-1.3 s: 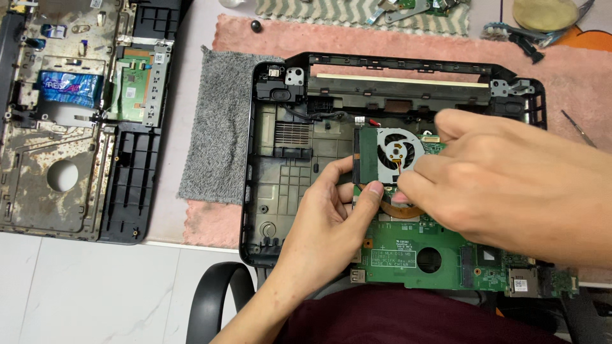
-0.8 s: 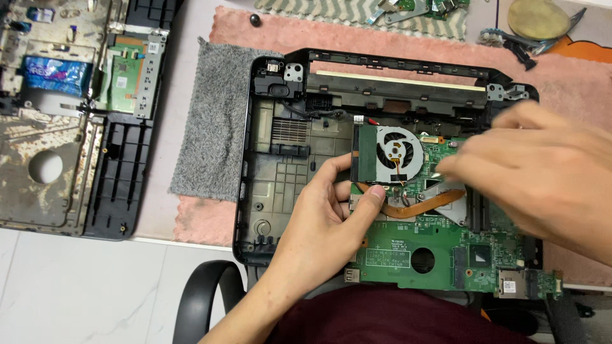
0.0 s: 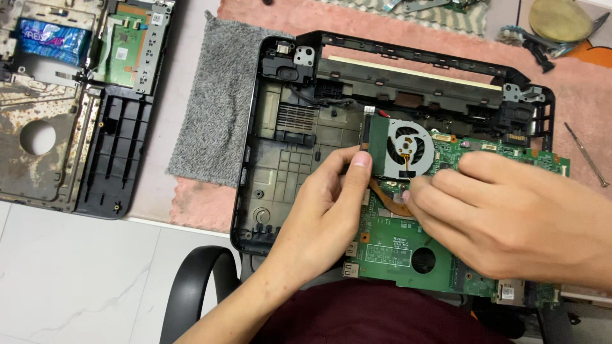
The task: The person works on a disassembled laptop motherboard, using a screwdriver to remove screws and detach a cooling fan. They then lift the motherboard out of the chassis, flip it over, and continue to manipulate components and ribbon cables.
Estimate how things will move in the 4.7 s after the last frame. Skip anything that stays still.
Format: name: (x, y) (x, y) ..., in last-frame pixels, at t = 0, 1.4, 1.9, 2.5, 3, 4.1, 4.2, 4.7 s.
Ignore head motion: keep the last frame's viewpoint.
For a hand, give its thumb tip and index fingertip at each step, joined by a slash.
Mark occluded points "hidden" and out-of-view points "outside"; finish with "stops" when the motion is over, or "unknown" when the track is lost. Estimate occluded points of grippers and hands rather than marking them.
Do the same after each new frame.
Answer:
thin metal precision screwdriver: hidden (439, 197) (434, 200) (410, 198) (416, 194) (423, 210) (424, 209) (417, 205)
left hand: (366, 163)/(382, 163) (390, 197)/(385, 158) (388, 202)/(386, 154) stops
right hand: (425, 223)/(424, 205) (419, 193)/(411, 173) (427, 184)/(413, 167) (416, 193)/(404, 183) (421, 195)/(410, 179) (409, 199)/(408, 183) (405, 198)/(408, 182) (408, 203)/(406, 185)

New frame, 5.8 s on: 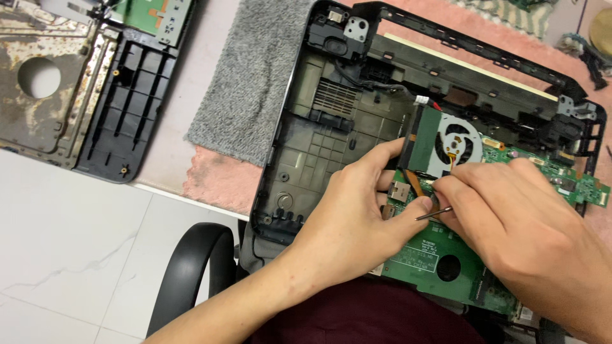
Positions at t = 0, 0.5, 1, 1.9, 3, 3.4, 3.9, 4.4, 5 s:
green laptop motherboard with cooling fan: (464, 221) (474, 223) (480, 216) (473, 196) (484, 201) (487, 200) (485, 200) (485, 202) (485, 209)
thin metal precision screwdriver: (444, 211) (435, 219) (461, 227) (448, 241) (476, 257) (506, 254) (505, 253) (494, 251) (509, 177)
left hand: (428, 208)/(430, 151) (436, 207)/(431, 153) (439, 204)/(423, 147) (434, 195)/(422, 149) (443, 196)/(430, 146) (446, 192)/(428, 145) (444, 192)/(428, 145) (441, 196)/(431, 146) (442, 198)/(426, 143)
right hand: (438, 208)/(447, 194) (452, 206)/(444, 189) (452, 226)/(440, 203) (434, 265)/(426, 202) (456, 243)/(447, 208) (470, 248)/(460, 204) (500, 234)/(475, 217) (491, 244)/(472, 234) (475, 190)/(465, 195)

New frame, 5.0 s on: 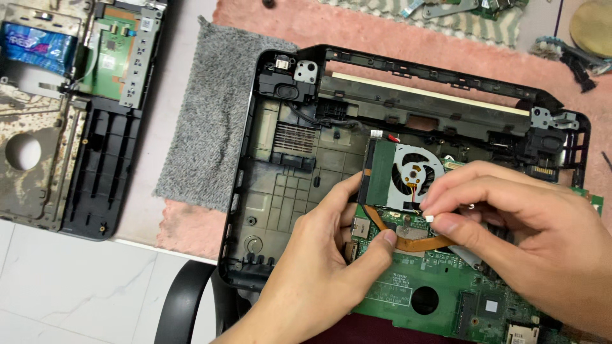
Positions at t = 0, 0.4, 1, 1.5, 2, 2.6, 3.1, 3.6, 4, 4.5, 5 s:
green laptop motherboard with cooling fan: (442, 248) (435, 248) (429, 250) (427, 249) (420, 253) (418, 256) (420, 255) (428, 251) (419, 253) (419, 257) (423, 261)
thin metal precision screwdriver: (471, 207) (454, 221) (449, 223) (428, 237) (426, 254) (418, 262) (424, 266) (431, 271) (435, 245) (416, 210) (408, 231)
left hand: (396, 240)/(384, 177) (389, 239)/(385, 179) (386, 239)/(385, 179) (382, 240)/(387, 178) (379, 242)/(385, 181) (378, 243)/(388, 198) (379, 241)/(390, 201) (385, 238)/(397, 184) (381, 239)/(392, 184) stops
right hand: (439, 222)/(431, 226) (429, 230)/(421, 227) (430, 227)/(419, 223) (409, 234)/(404, 220) (403, 241)/(400, 220) (392, 231)/(435, 245) (404, 249)/(428, 235) (415, 254)/(405, 213) (405, 223)/(402, 220) (413, 216)/(409, 213) (404, 226)/(418, 230)

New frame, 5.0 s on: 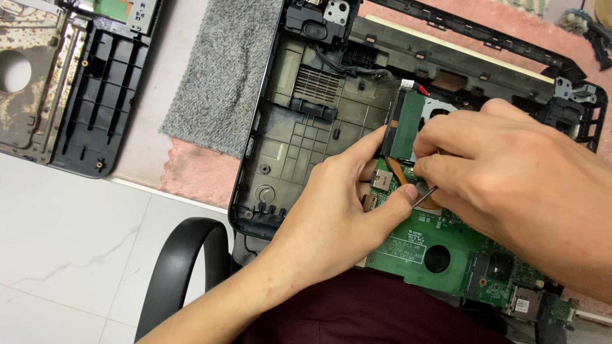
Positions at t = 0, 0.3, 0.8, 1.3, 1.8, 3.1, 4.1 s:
thin metal precision screwdriver: (428, 193) (445, 192) (441, 203) (480, 192) (466, 187) (441, 192) (416, 193)
right hand: (426, 187)/(438, 193) (429, 190)/(431, 180) (423, 187)/(426, 186) (457, 184)/(423, 157) (455, 183)/(423, 167) (439, 189)/(443, 175) (430, 179)/(439, 177)

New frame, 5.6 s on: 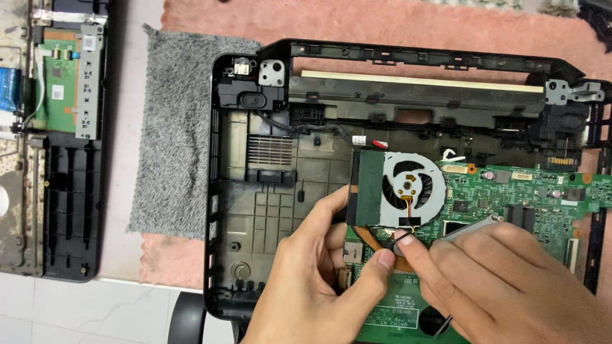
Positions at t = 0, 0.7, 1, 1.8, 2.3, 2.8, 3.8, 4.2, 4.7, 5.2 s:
green laptop motherboard with cooling fan: (445, 258) (478, 271) (502, 283) (543, 339) (467, 238) (537, 236) outside (453, 331) outside outside
thin metal precision screwdriver: (445, 325) outside outside outside outside outside hidden hidden hidden hidden
triangular metal backplate: hidden hidden hidden hidden hidden hidden hidden outside outside (468, 20)
left hand: (392, 254)/(377, 190) (412, 271)/(375, 193) (434, 270)/(432, 258) (404, 291)/(448, 256) (385, 296)/(380, 221) outside/(455, 279) outside outside outside outside
right hand: (426, 302)/(402, 250) outside outside outside outside (570, 247)/outside outside outside outside (608, 252)/outside

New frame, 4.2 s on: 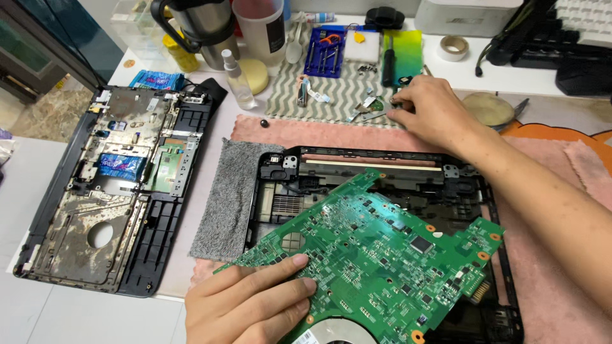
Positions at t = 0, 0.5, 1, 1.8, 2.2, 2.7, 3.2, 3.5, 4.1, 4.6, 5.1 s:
green laptop motherboard with cooling fan: (368, 263) (361, 260) (360, 279) (359, 282) (366, 280) (365, 276) (365, 278) (366, 279) (366, 269) (373, 276) (374, 277)
thin metal precision screwdriver: hidden hidden hidden (438, 308) (442, 272) (439, 257) (430, 292) (437, 303) (463, 337) (490, 327) (476, 325)
triangular metal backplate: (387, 108) (382, 90) (384, 142) (389, 280) (399, 276) (402, 273) (398, 305) (397, 307) (399, 311) (409, 314) (406, 315)
left hand: (304, 313)/(310, 308) (278, 324)/(303, 302) (310, 337)/(318, 327) outside outside outside outside outside/(371, 343) outside/(378, 339) outside outside
right hand: (387, 116)/(406, 119) (397, 103)/(401, 103) (442, 235)/(461, 241) (432, 306)/(428, 315) (430, 319)/(422, 290) (424, 305)/(385, 250) (420, 334)/(385, 305) (423, 339)/(381, 311) (428, 343)/(391, 309) outside/(425, 324) outside/(409, 312)

